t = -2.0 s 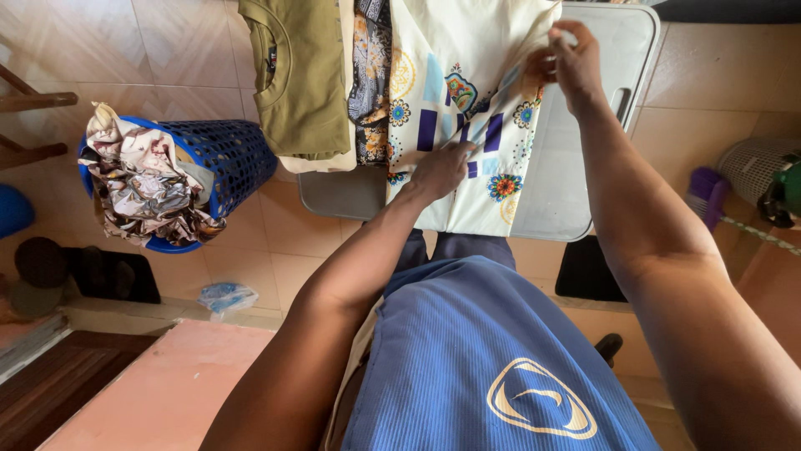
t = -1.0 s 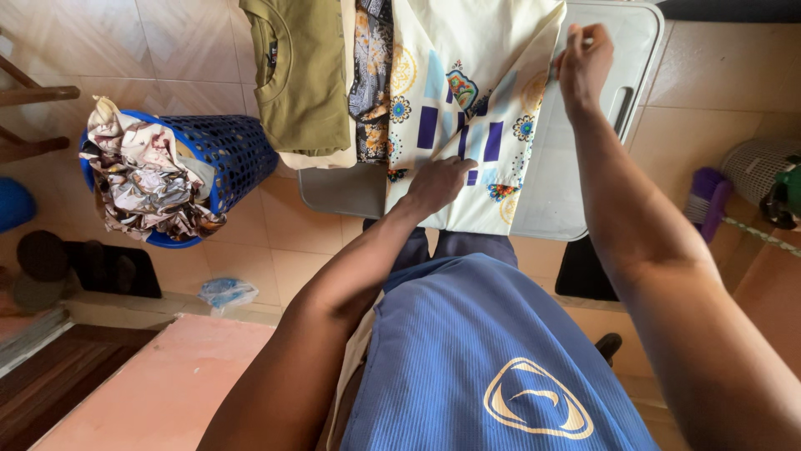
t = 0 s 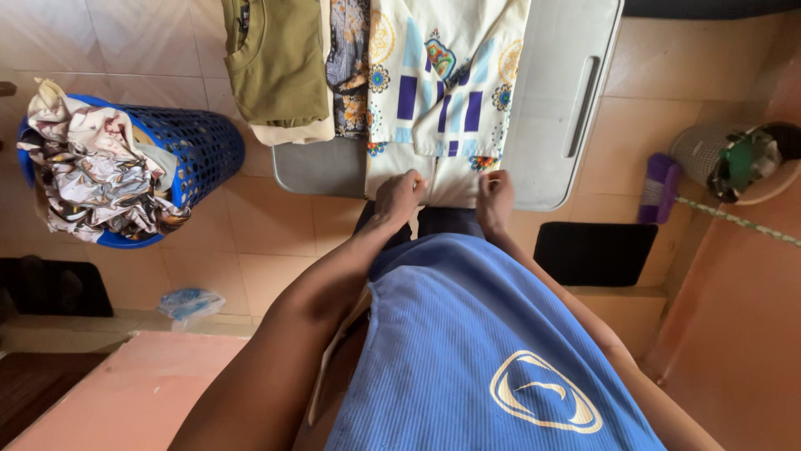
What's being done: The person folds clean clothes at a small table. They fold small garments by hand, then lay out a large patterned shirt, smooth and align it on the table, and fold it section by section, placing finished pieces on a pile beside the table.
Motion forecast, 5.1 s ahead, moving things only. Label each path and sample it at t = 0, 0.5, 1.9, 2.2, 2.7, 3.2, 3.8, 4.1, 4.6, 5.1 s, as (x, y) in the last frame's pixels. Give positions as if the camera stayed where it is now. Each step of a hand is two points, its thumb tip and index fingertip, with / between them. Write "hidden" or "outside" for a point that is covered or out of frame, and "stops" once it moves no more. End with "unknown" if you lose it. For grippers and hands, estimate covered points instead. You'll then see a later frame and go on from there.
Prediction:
cream patterned shirt: (443, 103) (444, 133) (434, 150) (434, 150) (434, 150) (434, 150) (434, 150) (435, 156) (435, 163) (435, 168)
left hand: (427, 182)/(419, 184) (439, 168)/(433, 166) (377, 231)/(370, 218) (367, 227)/(349, 209) (379, 232)/(375, 220) (364, 215)/(339, 193) (384, 211)/(373, 190) (387, 218)/(382, 206) (388, 231)/(378, 227) (386, 246)/(377, 233)
right hand: (480, 177)/(482, 181) (488, 207)/(493, 215) (480, 240)/(475, 236) (469, 263)/(466, 258) (484, 266)/(481, 259) (488, 229)/(501, 215) (485, 218)/(496, 196) (476, 220)/(478, 216) (465, 233)/(471, 233) (459, 243)/(465, 237)

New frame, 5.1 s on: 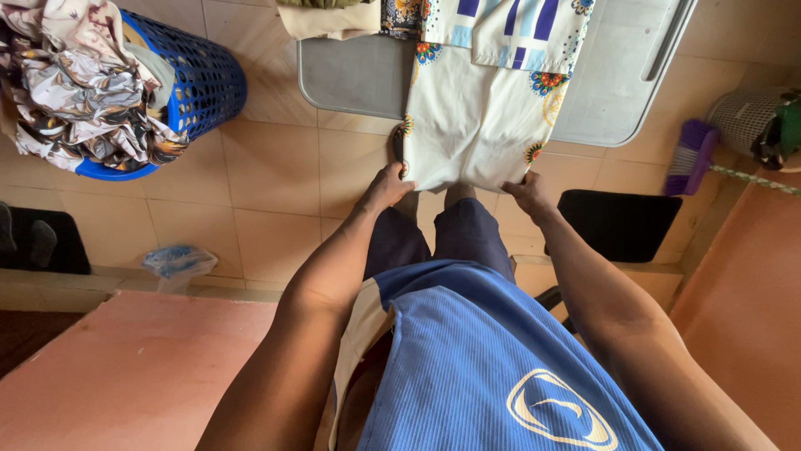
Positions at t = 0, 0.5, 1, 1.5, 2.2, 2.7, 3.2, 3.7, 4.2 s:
cream patterned shirt: (488, 83) (488, 75) (482, 66) (472, 88) (482, 107) (483, 129) (484, 153) (484, 155) (487, 162)
left hand: (416, 183)/(404, 171) (411, 199)/(403, 185) (403, 205)/(405, 197) (404, 192)/(399, 179) (414, 205)/(411, 200) (423, 227)/(417, 210) (417, 231)/(419, 217) (425, 246)/(420, 228) (417, 241)/(416, 229)
right hand: (499, 183)/(504, 180) (491, 199)/(499, 202) (497, 193)/(497, 196) (493, 207)/(491, 208) (494, 220)/(493, 221) (508, 217)/(505, 214) (511, 243)/(503, 230) (510, 243)/(503, 234) (518, 257)/(509, 243)

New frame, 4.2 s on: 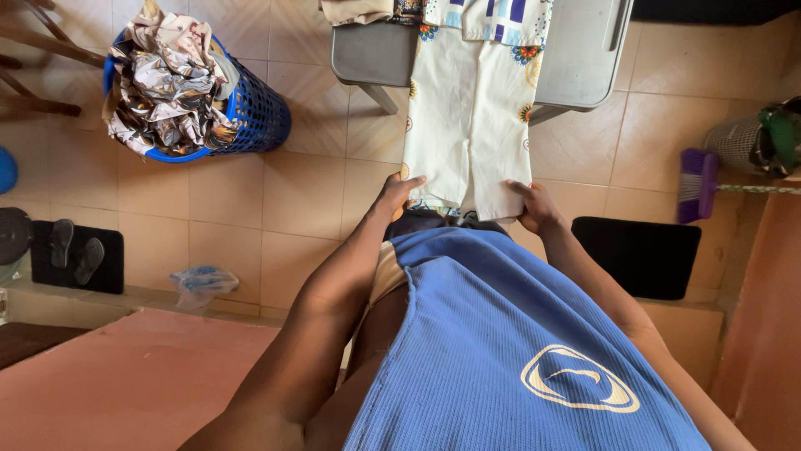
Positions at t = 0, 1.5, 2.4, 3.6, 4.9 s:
cream patterned shirt: (476, 93) (460, 35) outside outside outside
left hand: (424, 179)/(424, 176) (396, 108)/(398, 102) (424, 32)/(428, 35) (442, 17)/(445, 9) outside
right hand: (511, 183)/(505, 180) (497, 127)/(494, 121) (508, 20)/(494, 25) outside outside

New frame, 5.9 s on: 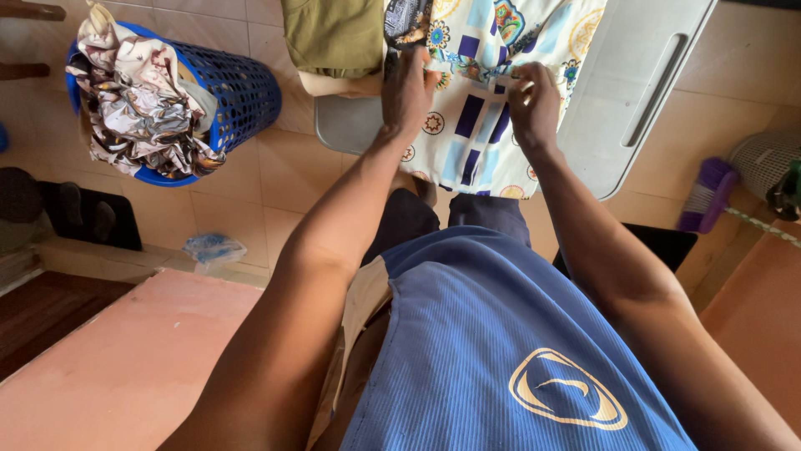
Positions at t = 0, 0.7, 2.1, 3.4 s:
cream patterned shirt: (493, 93) (493, 96) (496, 91) (492, 118)
left hand: (438, 77)/(427, 67) (480, 156)/(472, 152) (476, 203)/(489, 179) (444, 163)/(447, 152)
right hand: (515, 82)/(518, 74) (492, 142)/(487, 142) (513, 90)/(511, 94) (478, 128)/(476, 145)

